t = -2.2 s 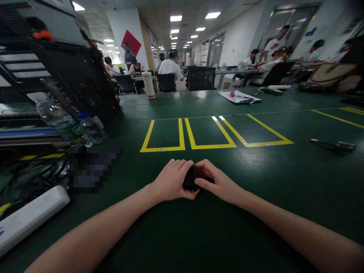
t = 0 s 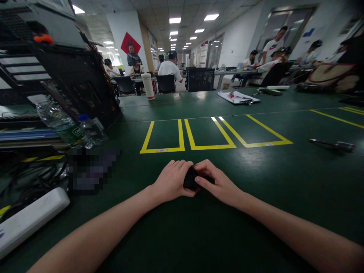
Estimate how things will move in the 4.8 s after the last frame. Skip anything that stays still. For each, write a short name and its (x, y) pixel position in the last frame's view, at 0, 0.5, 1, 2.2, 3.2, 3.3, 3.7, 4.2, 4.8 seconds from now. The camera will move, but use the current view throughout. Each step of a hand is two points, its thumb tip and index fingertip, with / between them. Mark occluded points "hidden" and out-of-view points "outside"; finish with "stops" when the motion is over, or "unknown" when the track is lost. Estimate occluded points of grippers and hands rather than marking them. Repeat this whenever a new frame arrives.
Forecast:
right hand: (197, 179)/(194, 172) (198, 181)/(195, 174) (198, 184)/(194, 174) (198, 182)/(194, 173) (194, 185)/(189, 173) stops

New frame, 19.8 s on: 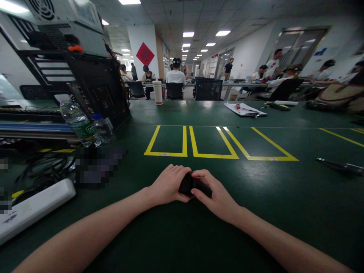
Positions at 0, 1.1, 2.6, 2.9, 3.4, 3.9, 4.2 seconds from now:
black computer mouse: (186, 184) (186, 182) (54, 268) (159, 188) (185, 179) stops
left hand: (191, 198)/(194, 174) (192, 195)/(191, 171) outside/(79, 231) (167, 204)/(169, 175) (195, 196)/(196, 169) (193, 193)/(195, 169) (191, 193)/(195, 165)
right hand: (195, 191)/(191, 176) (198, 183)/(195, 171) outside/(57, 267) (161, 192)/(163, 179) (192, 188)/(190, 176) (191, 183)/(189, 172) (191, 186)/(189, 175)

